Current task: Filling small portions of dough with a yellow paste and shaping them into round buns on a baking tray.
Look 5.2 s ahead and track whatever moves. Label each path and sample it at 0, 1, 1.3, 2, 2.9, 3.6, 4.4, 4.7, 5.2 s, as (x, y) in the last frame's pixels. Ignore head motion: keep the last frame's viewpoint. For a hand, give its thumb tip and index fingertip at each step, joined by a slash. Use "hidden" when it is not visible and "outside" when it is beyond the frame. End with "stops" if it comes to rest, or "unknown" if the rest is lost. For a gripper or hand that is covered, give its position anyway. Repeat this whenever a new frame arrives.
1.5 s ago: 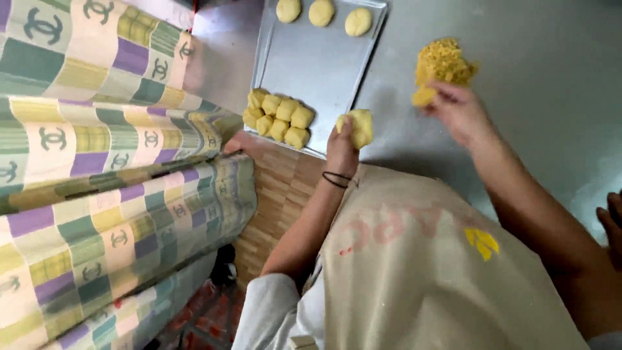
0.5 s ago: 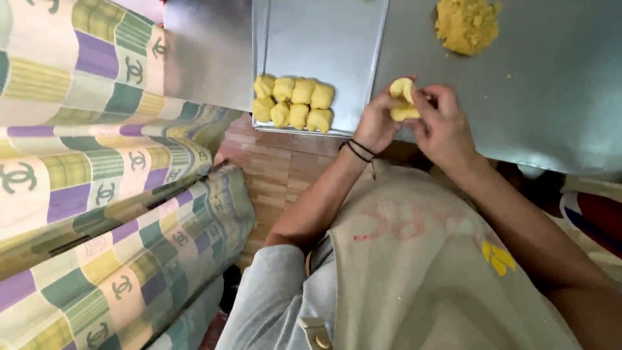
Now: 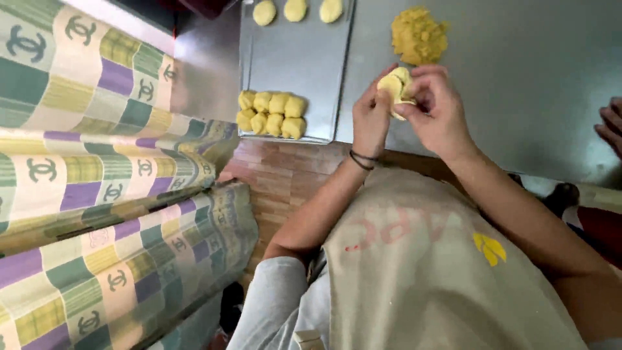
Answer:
pale yellow dough portion: (397, 91) (436, 100) (422, 104) (408, 132) (347, 55) (332, 48) stops
pale yellow dough portion: (294, 106) (294, 106) (294, 106) (294, 106) (294, 106) (303, 106) (371, 96) (375, 88) (370, 110)
left hand: (390, 86)/(392, 71) (434, 81)/(456, 74) (434, 96)/(432, 56) (364, 139)/(356, 121) (291, 146)/(290, 132) (283, 136)/(279, 124) (364, 96)/(355, 86) (374, 100)/(367, 86) (364, 115)/(363, 104)
right hand: (400, 103)/(410, 96) (438, 106)/(437, 91) (431, 94)/(435, 81) (412, 125)/(408, 125) (349, 64)/(348, 50) (304, 121)/(315, 104) (371, 99)/(368, 83) (408, 62)/(411, 40) (438, 55)/(438, 44)

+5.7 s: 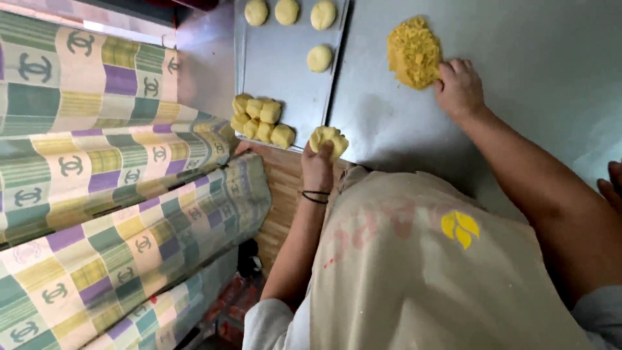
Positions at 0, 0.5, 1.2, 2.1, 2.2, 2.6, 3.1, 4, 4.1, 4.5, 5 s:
pale yellow dough portion: (328, 143) (321, 124) (329, 109) (352, 151) (357, 152) (368, 156) (366, 153) (365, 138) (384, 144) (381, 150) (286, 76)
small lump of yellow paste: (438, 73) (445, 85) (336, 110) hidden hidden hidden hidden hidden hidden hidden hidden
left hand: (329, 141)/(329, 130) (324, 120)/(319, 113) (329, 104)/(335, 91) (359, 149)/(362, 123) (363, 141)/(365, 122) (371, 140)/(374, 130) (373, 143)/(371, 119) (347, 145)/(347, 114) (339, 152)/(337, 126) (312, 166)/(310, 148) (279, 153)/(281, 142)
right hand: (441, 78)/(442, 71) (435, 91)/(441, 81) (328, 127)/(339, 101) (361, 150)/(361, 148) (365, 163)/(365, 163) (378, 166)/(381, 150) (370, 153)/(371, 141) (372, 138)/(370, 137) (386, 142)/(391, 145) (392, 121)/(395, 106) (288, 84)/(285, 75)

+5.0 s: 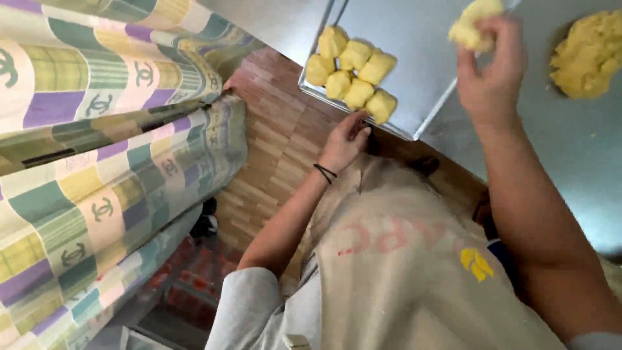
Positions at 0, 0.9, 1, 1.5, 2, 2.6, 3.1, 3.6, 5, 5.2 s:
pale yellow dough portion: (470, 35) outside stops
pale yellow dough portion: (381, 105) (404, 121) (432, 127) (525, 121) (549, 122) (529, 123) (475, 121) (509, 115) (444, 152) (457, 152)
small lump of yellow paste: hidden hidden hidden hidden hidden hidden hidden hidden (591, 58) (601, 48)
left hand: (367, 129)/(367, 113) (390, 106)/(400, 97) (424, 115)/(427, 98) (523, 119)/(526, 103) (533, 131)/(538, 118) (511, 131)/(521, 116) (477, 113)/(480, 107) (508, 129)/(503, 113) (448, 147)/(442, 132) (463, 151)/(457, 138)
right hand: (464, 47)/(476, 34) (403, 135)/(416, 114) (428, 135)/(442, 112) (531, 126)/(542, 93) (577, 115)/(579, 90) (538, 120)/(573, 81) (470, 139)/(488, 101) (511, 114)/(519, 107) (577, 63)/(597, 44) (594, 55)/(601, 45)

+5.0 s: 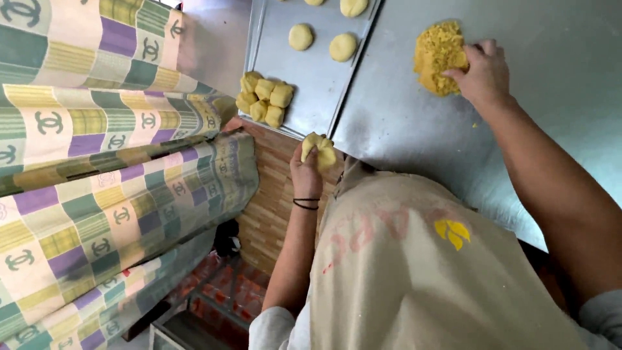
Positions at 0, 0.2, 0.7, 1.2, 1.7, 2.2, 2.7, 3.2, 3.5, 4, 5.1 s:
pale yellow dough portion: (319, 150) (324, 148) (365, 108) (348, 132) (337, 133) (383, 155) (398, 151) (385, 155) (396, 152) (414, 164) (282, 42)
small lump of yellow paste: (461, 60) (471, 51) (371, 110) (351, 138) hidden hidden hidden hidden hidden hidden hidden
left hand: (316, 145)/(316, 134) (325, 146)/(324, 137) (349, 95)/(361, 85) (350, 134)/(360, 107) (334, 137)/(345, 113) (376, 151)/(377, 133) (390, 158)/(402, 137) (386, 156)/(408, 130) (397, 131)/(390, 77) (360, 162)/(360, 144) (266, 154)/(268, 143)
right hand: (447, 66)/(464, 48) (466, 57)/(472, 47) (380, 113)/(381, 92) (355, 128)/(355, 117) (334, 149)/(342, 125) (389, 158)/(395, 147) (401, 149)/(410, 140) (392, 140)/(423, 110) (386, 167)/(400, 141) (423, 148)/(425, 150) (275, 48)/(274, 34)

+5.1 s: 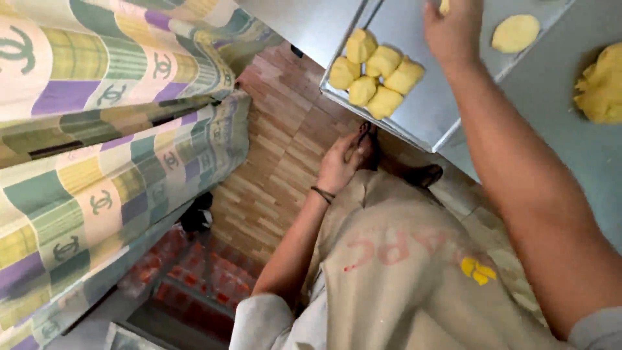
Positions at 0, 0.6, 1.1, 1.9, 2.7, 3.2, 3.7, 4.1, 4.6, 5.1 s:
pale yellow dough portion: (444, 7) outside stops
pale yellow dough portion: (404, 76) (401, 128) (422, 127) (486, 151) (540, 138) (580, 129) (518, 158) (551, 190) (610, 224) outside
small lump of yellow paste: hidden hidden hidden hidden (551, 119) (552, 140) (553, 169) (553, 202) hidden hidden
left hand: (360, 150)/(359, 134) (404, 128)/(404, 100) (439, 129)/(429, 114) (503, 163)/(478, 131) unknown
right hand: (428, 12)/outside (396, 135)/(410, 103) (581, 116)/(609, 109) (537, 108)/(568, 91) (541, 118)/(551, 110) (602, 167)/(595, 168) (537, 171)/(547, 154) (572, 213)/(590, 205) outside outside

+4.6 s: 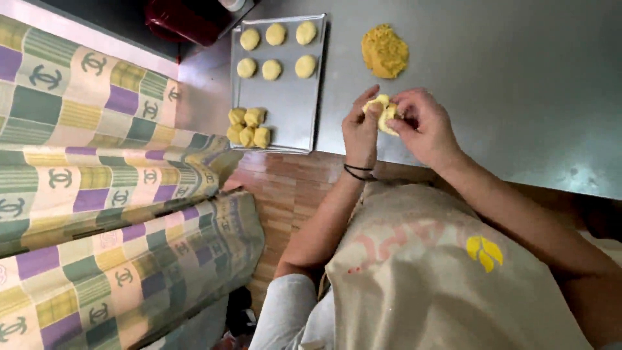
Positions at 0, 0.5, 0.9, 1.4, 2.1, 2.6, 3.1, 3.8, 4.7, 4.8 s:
pale yellow dough portion: (383, 113) (411, 99) (401, 92) (381, 91) (402, 145) (333, 119) (295, 96) stops
pale yellow dough portion: (261, 137) (261, 137) (261, 137) (261, 137) (261, 137) (261, 137) (261, 137) (281, 135) (312, 116) (314, 118)
left hand: (374, 105)/(380, 96) (392, 99)/(420, 82) (396, 76)/(407, 69) (376, 86)/(358, 53) (329, 167)/(326, 153) (285, 160)/(282, 150) (254, 164)/(254, 158) (273, 124)/(280, 120) (315, 114)/(311, 108) (317, 113)/(314, 110)
right hand: (391, 118)/(399, 109) (414, 107)/(416, 96) (400, 107)/(403, 83) (380, 98)/(380, 85) (406, 110)/(411, 96) (324, 119)/(326, 110) (272, 135)/(278, 124) (317, 114)/(317, 92) (388, 76)/(396, 57) (384, 74)/(397, 56)

